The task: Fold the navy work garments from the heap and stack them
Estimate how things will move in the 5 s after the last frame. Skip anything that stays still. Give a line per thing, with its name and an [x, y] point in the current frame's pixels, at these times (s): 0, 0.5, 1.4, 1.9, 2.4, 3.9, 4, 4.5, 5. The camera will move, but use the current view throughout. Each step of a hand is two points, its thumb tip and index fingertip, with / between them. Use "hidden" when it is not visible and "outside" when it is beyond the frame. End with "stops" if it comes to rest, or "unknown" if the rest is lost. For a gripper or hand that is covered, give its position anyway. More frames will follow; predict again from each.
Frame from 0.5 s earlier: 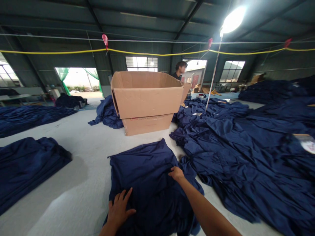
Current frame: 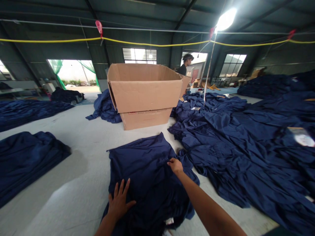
navy work jacket: [145, 184] [146, 184] [138, 180] [136, 168] [137, 164] [135, 184] [136, 184] [137, 185] [144, 182]
left hand: [131, 201]/[128, 181] [138, 197]/[134, 180] [133, 202]/[133, 186] [172, 193]/[171, 177] [180, 188]/[180, 174] [119, 179]/[108, 175] [118, 183]/[110, 174] [123, 185]/[123, 175] [141, 191]/[133, 179]

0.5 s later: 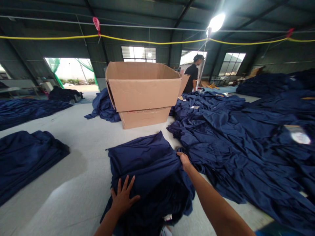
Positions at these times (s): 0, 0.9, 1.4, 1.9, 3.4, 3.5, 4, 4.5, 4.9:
navy work jacket: [145, 182] [137, 178] [135, 166] [136, 162] [134, 182] [135, 182] [136, 183] [143, 179] [145, 170]
left hand: [137, 195]/[133, 178] [132, 200]/[132, 184] [171, 190]/[170, 175] [179, 185]/[178, 172] [118, 178]/[108, 174] [117, 182]/[109, 172] [122, 183]/[123, 174] [140, 188]/[132, 177] [136, 166]/[135, 158]

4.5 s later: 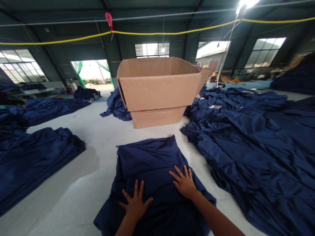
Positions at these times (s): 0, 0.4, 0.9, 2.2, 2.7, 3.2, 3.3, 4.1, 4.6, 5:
navy work jacket: [153, 187] [156, 176] [154, 162] [161, 187] [163, 204] [162, 203] [161, 201] [161, 190] [154, 186] [157, 211]
left hand: [149, 197]/[141, 182] [146, 171]/[145, 162] [136, 148]/[139, 149] [133, 162]/[140, 156] [130, 205]/[141, 198] outside/[144, 219] outside/[143, 220] [140, 228]/[147, 207] [133, 194]/[141, 184] [130, 188]/[138, 187]
right hand: [174, 182]/[170, 172] [172, 161]/[169, 155] [173, 140]/[171, 141] [182, 153]/[180, 152] [204, 187]/[196, 187] outside/[186, 206] [201, 235]/[185, 206] [186, 232]/[175, 197] [189, 187]/[180, 177] [182, 186]/[174, 177]

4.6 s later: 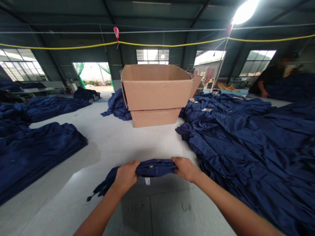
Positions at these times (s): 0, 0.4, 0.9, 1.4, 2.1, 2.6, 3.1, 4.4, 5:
navy work jacket: [150, 169] [152, 188] [148, 182] [150, 181] [149, 174] [146, 165] [138, 165] [136, 168] [139, 165]
left hand: [132, 174]/[139, 168] [130, 171]/[136, 171] [139, 176]/[145, 165] [143, 182]/[141, 171] [147, 181]/[146, 170] [142, 177]/[142, 167] [137, 173]/[137, 165] [150, 184]/[154, 173] [150, 181]/[154, 173]
right hand: [178, 170]/[172, 164] [172, 170]/[167, 164] [162, 164]/[157, 156] [161, 174]/[162, 165] [166, 175]/[166, 166] [159, 168]/[160, 160] [153, 165]/[155, 157] [166, 172]/[164, 163] [165, 172]/[165, 163]

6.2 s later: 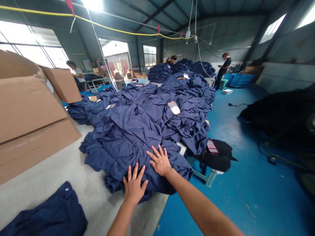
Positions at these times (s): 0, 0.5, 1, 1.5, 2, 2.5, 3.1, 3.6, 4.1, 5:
navy work jacket: [42, 220] [42, 220] [42, 220] [42, 220] [42, 220] outside hidden hidden hidden hidden
navy work jacket: [130, 167] [129, 168] [123, 167] [124, 159] [115, 161] [107, 165] [97, 164] [110, 162] [100, 169] outside
left hand: [143, 180]/[144, 166] [142, 184]/[144, 169] [123, 166]/[120, 155] [129, 168]/[126, 158] [105, 179]/[107, 167] [72, 218]/[71, 201] [42, 211]/[42, 197] [88, 176]/[87, 163] [73, 179]/[71, 173] outside
right hand: [151, 162]/[147, 152] [152, 163]/[148, 153] [134, 150]/[133, 141] [122, 153]/[123, 141] [112, 161]/[104, 158] [97, 171]/[89, 171] [76, 188]/[75, 180] [117, 151]/[115, 147] [80, 178]/[78, 175] outside

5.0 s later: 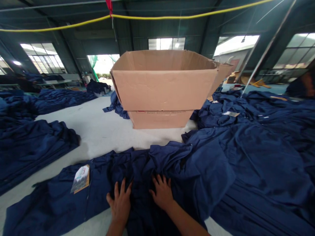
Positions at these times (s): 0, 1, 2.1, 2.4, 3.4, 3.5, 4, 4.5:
navy work jacket: [160, 184] [158, 177] [163, 187] [168, 186] [149, 192] [146, 193] [142, 196] [143, 195]
left hand: [122, 197]/[132, 182] [126, 185]/[131, 171] [141, 165]/[144, 158] [145, 189]/[148, 186] [127, 189]/[133, 185] [119, 185]/[124, 186] [112, 199]/[115, 189] [84, 227]/[103, 204]
right hand: [151, 191]/[151, 175] [155, 179]/[154, 168] [151, 181]/[156, 164] [179, 174]/[188, 165] [183, 169]/[186, 163] [186, 169]/[189, 166] [176, 172]/[175, 172] [174, 176]/[174, 170]

